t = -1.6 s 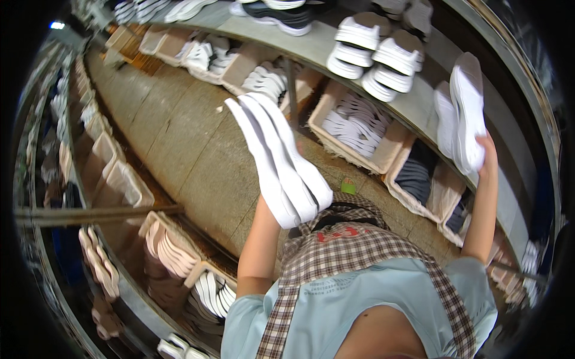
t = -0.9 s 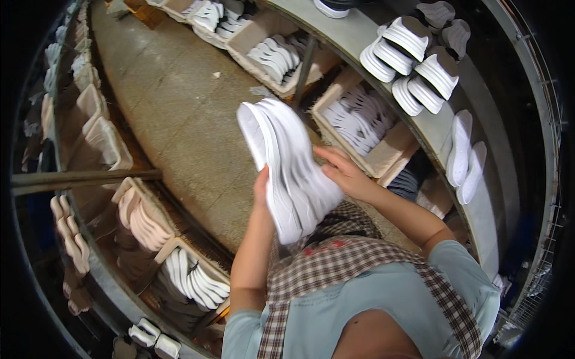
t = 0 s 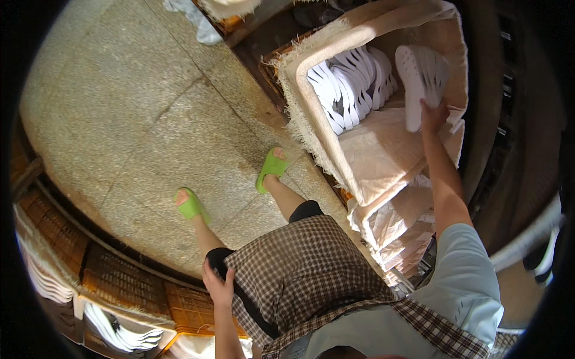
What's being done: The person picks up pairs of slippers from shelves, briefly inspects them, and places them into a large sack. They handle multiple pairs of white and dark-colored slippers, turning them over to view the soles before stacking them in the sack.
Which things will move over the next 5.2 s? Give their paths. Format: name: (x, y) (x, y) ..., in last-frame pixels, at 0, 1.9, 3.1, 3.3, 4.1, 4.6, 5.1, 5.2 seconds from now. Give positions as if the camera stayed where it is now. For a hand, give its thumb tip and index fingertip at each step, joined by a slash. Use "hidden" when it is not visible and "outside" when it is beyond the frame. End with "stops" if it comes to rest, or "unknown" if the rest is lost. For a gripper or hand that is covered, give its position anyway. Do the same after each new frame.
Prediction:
left hand: (231, 269)/(206, 259) (110, 260)/(101, 245) (46, 168)/(54, 110) unknown

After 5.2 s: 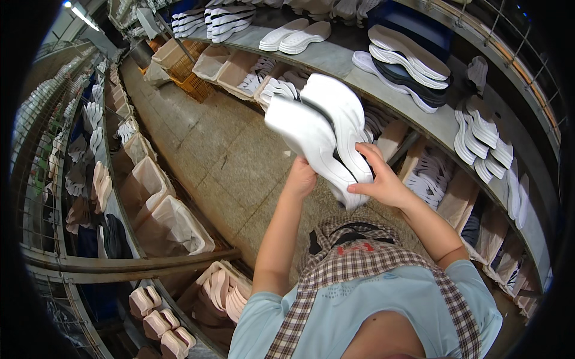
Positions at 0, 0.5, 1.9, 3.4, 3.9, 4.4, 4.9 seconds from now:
pair of white soles with black tread: (323, 139) (331, 162) (366, 153) (362, 158) (311, 171) (335, 189) (342, 129)
stack of white soles with black tread: (494, 160) (494, 160) (494, 160) (489, 170) (461, 221) (322, 192) (338, 125)
left hand: (324, 154)/(323, 139) (321, 153)/(332, 148) (346, 153)/(361, 138) (357, 147)/(379, 147) (310, 156)/(335, 152) (316, 179)/(302, 171) (347, 129)/(335, 120)
right hand: (352, 185)/(353, 146) (354, 175)/(345, 158) (420, 180)/(394, 161) (501, 172)/(494, 168) (468, 210)/(460, 201) (346, 194)/(346, 173) (353, 129)/(350, 124)

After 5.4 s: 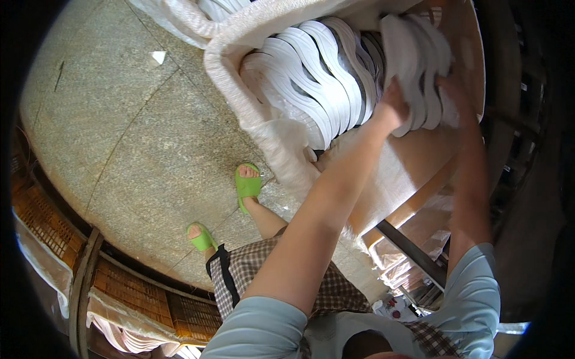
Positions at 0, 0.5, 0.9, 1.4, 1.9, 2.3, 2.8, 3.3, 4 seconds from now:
pair of white soles with black tread: (433, 74) (399, 72) (397, 73) (394, 88) (394, 88) hidden hidden hidden hidden
stack of white soles with black tread: (404, 74) (376, 92) (374, 95) (367, 102) (367, 102) hidden hidden hidden hidden
pair of white soles with black tread: (537, 209) (537, 209) (537, 209) (537, 209) (537, 209) (537, 209) hidden hidden (508, 301)
left hand: (404, 110)/(392, 84) (416, 168)/(418, 160) (382, 218)/(388, 199) (271, 289)/(266, 273) outside outside outside outside outside
right hand: (431, 81)/(441, 58) (393, 101)/(406, 78) (390, 112)/(399, 95) (398, 105)/(411, 92) outside (466, 338)/(471, 335) (502, 209)/(504, 202) (505, 201)/(504, 194) (487, 312)/(489, 303)

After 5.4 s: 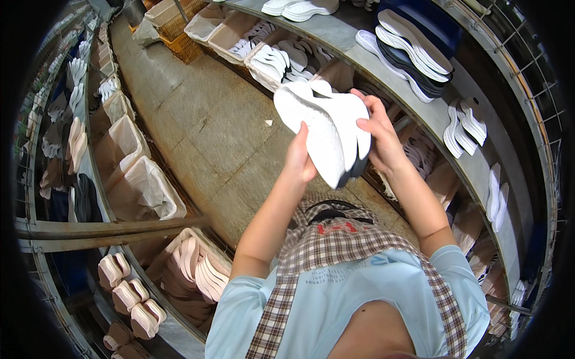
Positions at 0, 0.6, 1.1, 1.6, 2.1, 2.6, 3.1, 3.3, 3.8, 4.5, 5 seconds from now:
pair of white soles with black tread: (325, 133) (316, 116) (317, 109) (336, 131) (324, 130) (336, 129) (348, 125) (348, 127) (345, 137) (343, 124) (315, 129)
stack of white soles with black tread: (464, 127) (464, 127) (464, 127) (464, 127) (464, 127) (464, 127) (464, 127) (464, 127) (464, 127) (462, 124) (442, 156)
left hand: (303, 121)/(325, 116) (307, 128)/(317, 110) (312, 129)/(319, 110) (326, 114)/(328, 105) (318, 119)/(333, 118) (298, 112)/(329, 107) (316, 107)/(346, 107) (344, 118)/(355, 114) (345, 121)/(357, 123) (354, 106)/(378, 113) (315, 123)/(292, 116)
right hand: (360, 117)/(362, 103) (352, 153)/(346, 118) (355, 163)/(353, 123) (370, 132)/(357, 124) (354, 155)/(353, 132) (420, 132)/(387, 118) (420, 137)/(390, 123) (392, 140)/(377, 124) (485, 139)/(486, 134) (476, 124)/(461, 126) (469, 163)/(450, 153)

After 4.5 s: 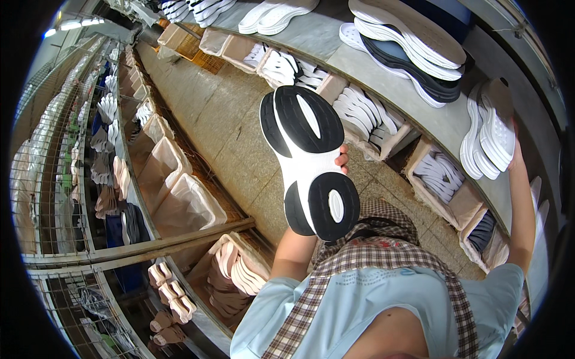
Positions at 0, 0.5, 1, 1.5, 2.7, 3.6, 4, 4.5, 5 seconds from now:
pair of white soles with black tread: (310, 162) (306, 153) (276, 143) (321, 104) (398, 72) hidden hidden hidden hidden
stack of white soles with black tread: (488, 128) (452, 185) (293, 173) (317, 136) (395, 86) hidden hidden hidden hidden
bunch of black and white soles: hidden hidden hidden hidden hidden (291, 60) (294, 66) (299, 66) (253, 61)
left hand: (308, 149)/(341, 151) (297, 153)/(282, 143) (276, 162)/(264, 142) (313, 109)/(327, 85) (383, 56)/(397, 52) (301, 47)/(301, 45) (294, 53)/(297, 50) (302, 56)/(305, 54) (237, 65)/(253, 61)
right hand: (510, 122)/(491, 125) (487, 192)/(466, 174) (297, 176)/(294, 169) (324, 143)/(324, 141) (367, 76)/(368, 79) (270, 154)/(272, 153) (257, 139)/(260, 139) (251, 162)/(254, 163) (246, 167)/(249, 168)

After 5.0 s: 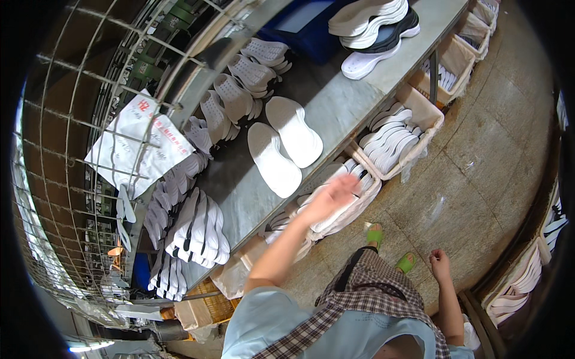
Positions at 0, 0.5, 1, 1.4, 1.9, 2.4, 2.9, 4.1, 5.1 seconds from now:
stack of three white soles with black tread: (251, 75) (251, 75) (264, 63) (270, 56) (449, 200) (445, 223) (436, 235) (474, 234) (460, 245)
left hand: (351, 195)/(353, 176) (256, 83)/(261, 87) (260, 81)/(265, 80) (255, 130)/(267, 125) (387, 245)/(395, 213) (445, 205)/(455, 212) (462, 230)/(466, 243) (439, 208)/(446, 186) (449, 212)/(457, 199)
right hand: (432, 257)/(433, 255) (430, 258)/(433, 256) (423, 259)/(426, 256) (423, 223)/(427, 216) (457, 243)/(445, 187) (481, 235)/(454, 214) (468, 230)/(438, 228) (441, 264)/(471, 223) (484, 239)/(490, 222)

